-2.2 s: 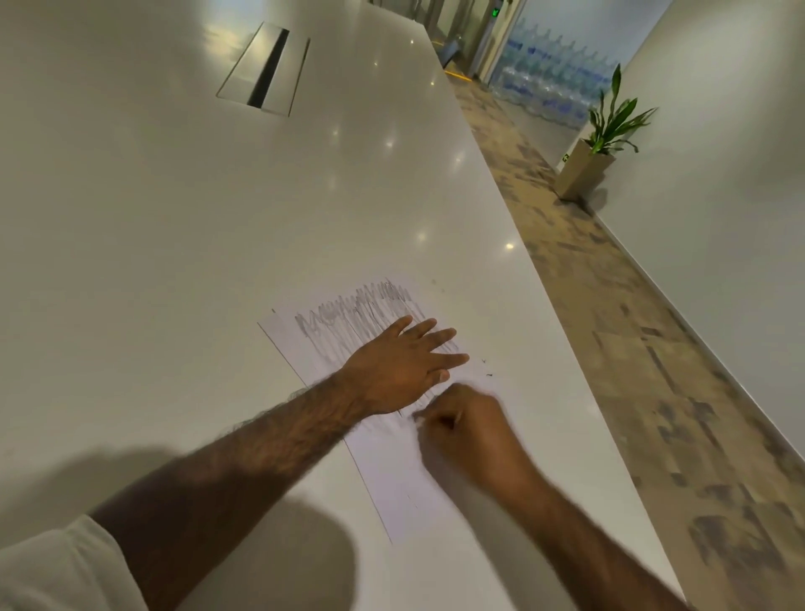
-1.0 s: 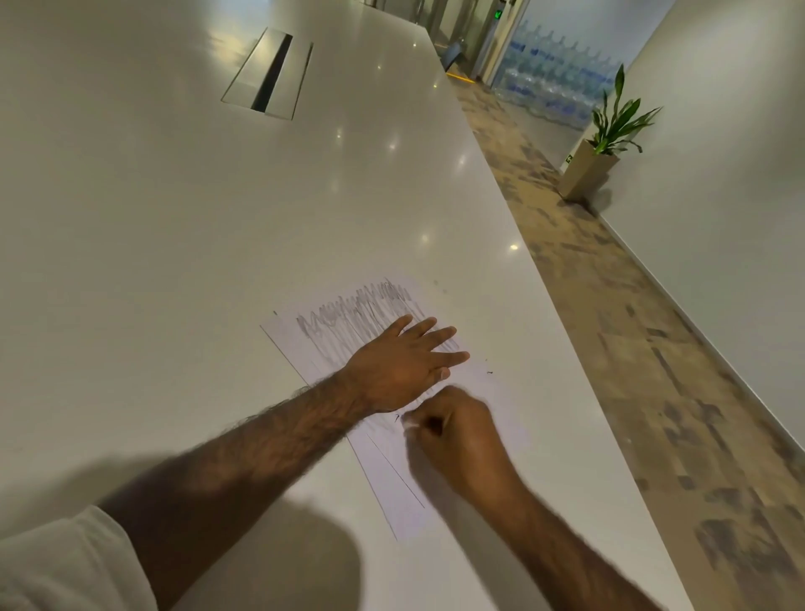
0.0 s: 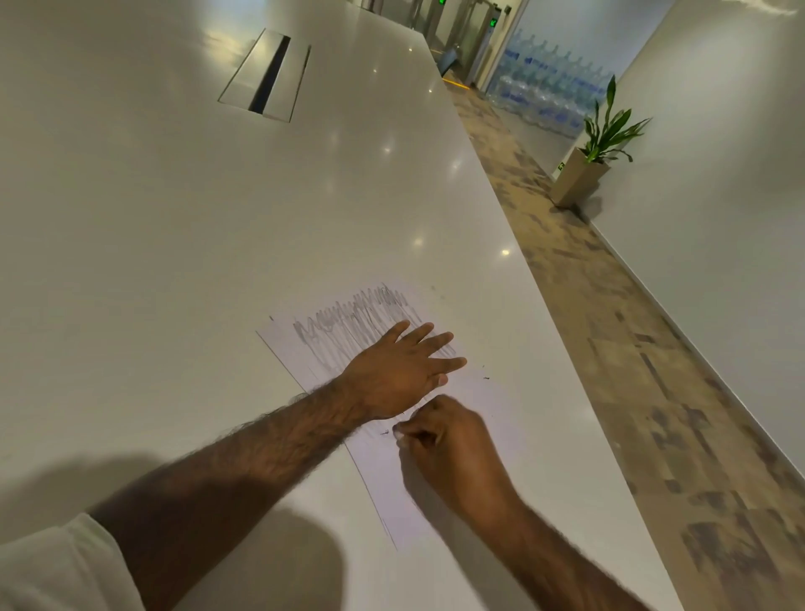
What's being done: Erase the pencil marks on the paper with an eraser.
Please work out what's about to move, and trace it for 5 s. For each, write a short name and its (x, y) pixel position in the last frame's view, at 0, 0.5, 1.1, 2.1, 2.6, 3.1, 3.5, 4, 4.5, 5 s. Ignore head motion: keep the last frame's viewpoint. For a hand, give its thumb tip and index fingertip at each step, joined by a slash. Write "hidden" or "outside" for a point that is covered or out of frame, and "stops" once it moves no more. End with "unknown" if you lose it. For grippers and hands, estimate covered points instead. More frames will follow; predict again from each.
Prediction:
small white eraser: (399, 433) (431, 403) (426, 416) (448, 399) (433, 418) (428, 451) (440, 433) (438, 476) (428, 501) (444, 433)
right hand: (412, 434)/(402, 437) (427, 416)/(417, 420) (418, 427)/(412, 433) (444, 405)/(441, 404) (433, 418)/(430, 417) (435, 453)/(423, 457) (449, 434)/(438, 443) (452, 473)/(433, 484) (436, 488)/(423, 493) (446, 435)/(441, 435)

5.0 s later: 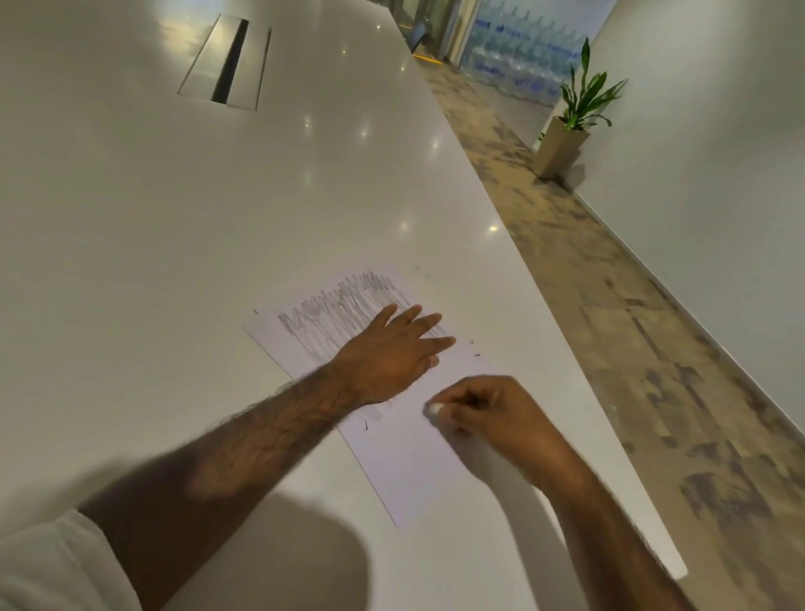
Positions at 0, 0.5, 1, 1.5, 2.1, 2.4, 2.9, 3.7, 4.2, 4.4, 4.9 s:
small white eraser: (435, 409) (436, 400) (412, 388) (417, 383) (395, 397) (374, 420) (400, 390) (412, 371) (393, 386) (375, 405) (394, 380)
left hand: (434, 355)/(452, 333) (414, 435)/(385, 341) (410, 448)/(376, 336) (407, 449)/(374, 335) (401, 445)/(374, 337) (400, 443)/(375, 338) (404, 447)/(375, 337) stops
right hand: (437, 411)/(432, 411) (443, 393)/(434, 394) (402, 394)/(406, 399) (408, 392)/(408, 398) (385, 408)/(387, 412) (381, 413)/(381, 417) (387, 402)/(392, 408) (399, 382)/(402, 388) (388, 389)/(393, 395) (380, 397)/(385, 405) (384, 390)/(388, 400)

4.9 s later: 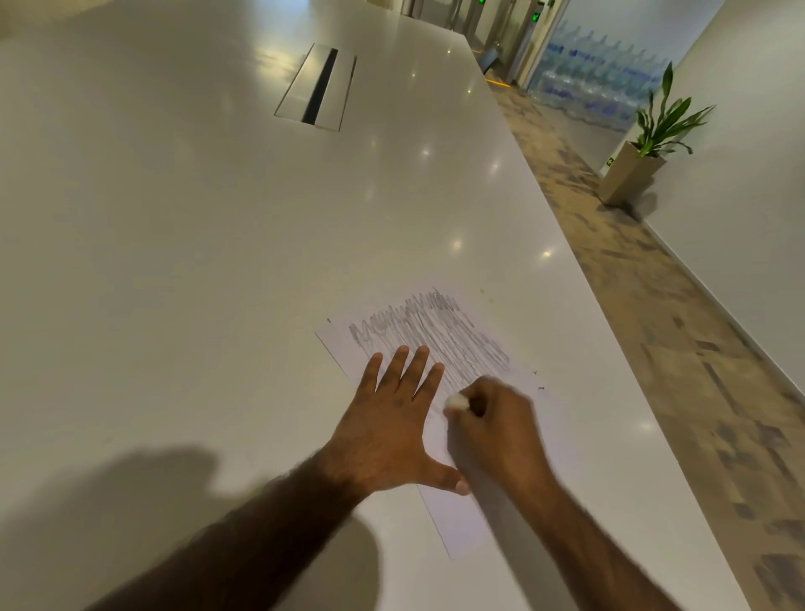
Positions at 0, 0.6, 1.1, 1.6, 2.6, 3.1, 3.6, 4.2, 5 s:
small white eraser: (457, 402) (448, 408) (476, 384) (468, 394) (458, 391) (483, 375) (469, 376) (510, 389) (479, 400)
left hand: (462, 472)/(442, 356) (465, 474)/(441, 355) (468, 480)/(441, 357) (467, 478)/(442, 356) (467, 478)/(441, 356) (470, 479)/(441, 356) (470, 477)/(440, 356) (485, 442)/(462, 367) (483, 460)/(457, 348)
right hand: (446, 411)/(450, 421) (448, 407)/(454, 417) (472, 387)/(472, 397) (467, 389)/(468, 399) (456, 394)/(458, 403) (478, 379)/(478, 385) (477, 381)/(477, 386) (507, 394)/(501, 389) (492, 415)/(489, 424)

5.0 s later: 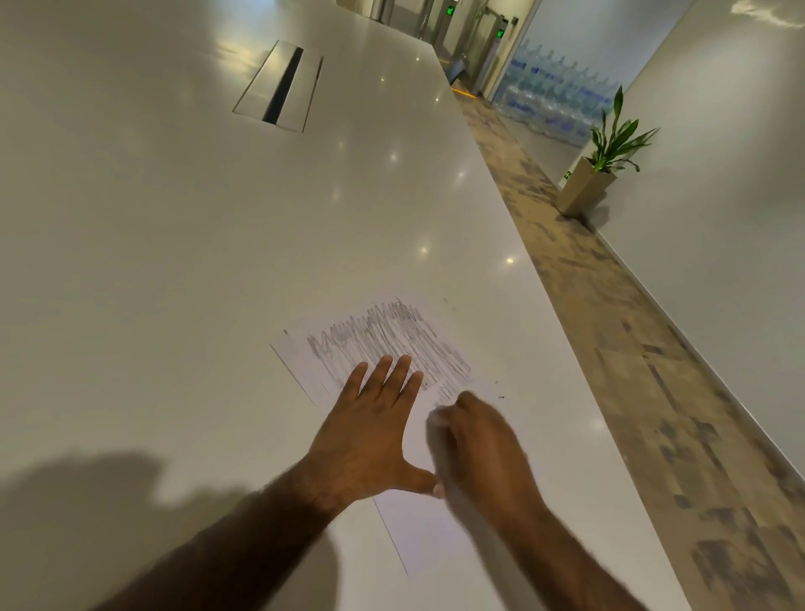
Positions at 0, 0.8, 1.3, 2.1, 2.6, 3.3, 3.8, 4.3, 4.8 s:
small white eraser: (441, 415) (453, 397) (475, 381) (468, 368) (459, 371) (443, 374) (446, 363) (450, 355) (443, 363)
right hand: (454, 429)/(451, 438) (464, 403)/(466, 412) (484, 382)/(482, 400) (475, 367)/(474, 382) (452, 384)/(453, 401) (443, 380)/(443, 391) (446, 361)/(451, 377) (445, 359)/(447, 371) (441, 380)/(452, 380)

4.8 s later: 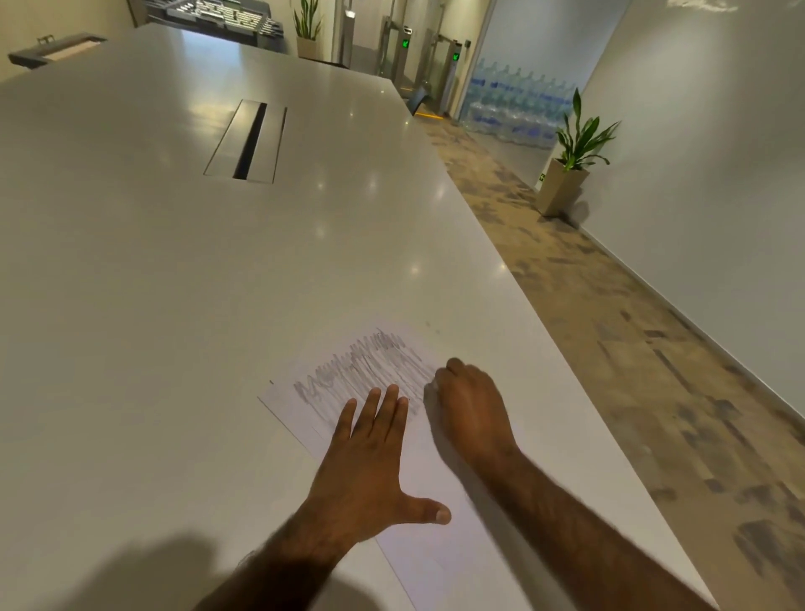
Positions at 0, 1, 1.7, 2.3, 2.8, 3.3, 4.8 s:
small white eraser: (431, 387) (455, 391) (443, 407) (438, 443) (434, 443) (446, 403) (401, 445)
left hand: (450, 506)/(406, 389) (454, 508)/(403, 391) (452, 505)/(405, 389) (452, 504)/(404, 391) (451, 502)/(403, 391) (445, 496)/(398, 388) (410, 500)/(382, 387)
right hand: (432, 404)/(442, 403) (466, 400)/(470, 409) (454, 419)/(453, 434) (455, 462)/(455, 479) (455, 440)/(451, 460) (446, 404)/(442, 397) (402, 435)/(401, 438)

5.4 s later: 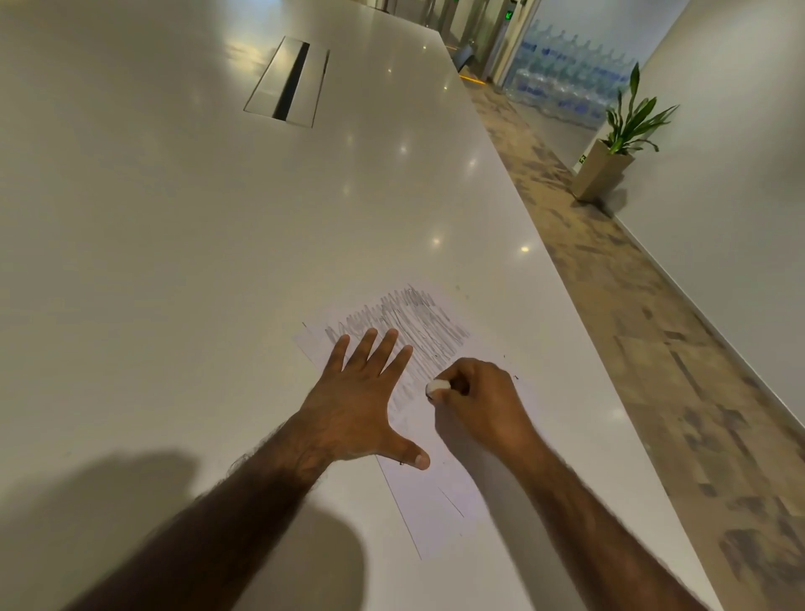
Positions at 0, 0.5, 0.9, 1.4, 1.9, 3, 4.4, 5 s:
small white eraser: (438, 387) (431, 388) (405, 404) (401, 409) (398, 403) (450, 379) (450, 356) (410, 392)
left hand: (426, 454)/(408, 339) (427, 457)/(410, 341) (422, 439)/(409, 337) (425, 439)/(407, 335) (422, 437)/(407, 336) (437, 434)/(413, 337) (440, 424)/(405, 333) (437, 416)/(408, 333)
right hand: (427, 404)/(423, 408) (422, 398)/(423, 402) (407, 402)/(410, 405) (411, 397)/(412, 400) (403, 396)/(408, 400) (441, 382)/(442, 384) (453, 359)/(441, 362) (428, 395)/(422, 401)

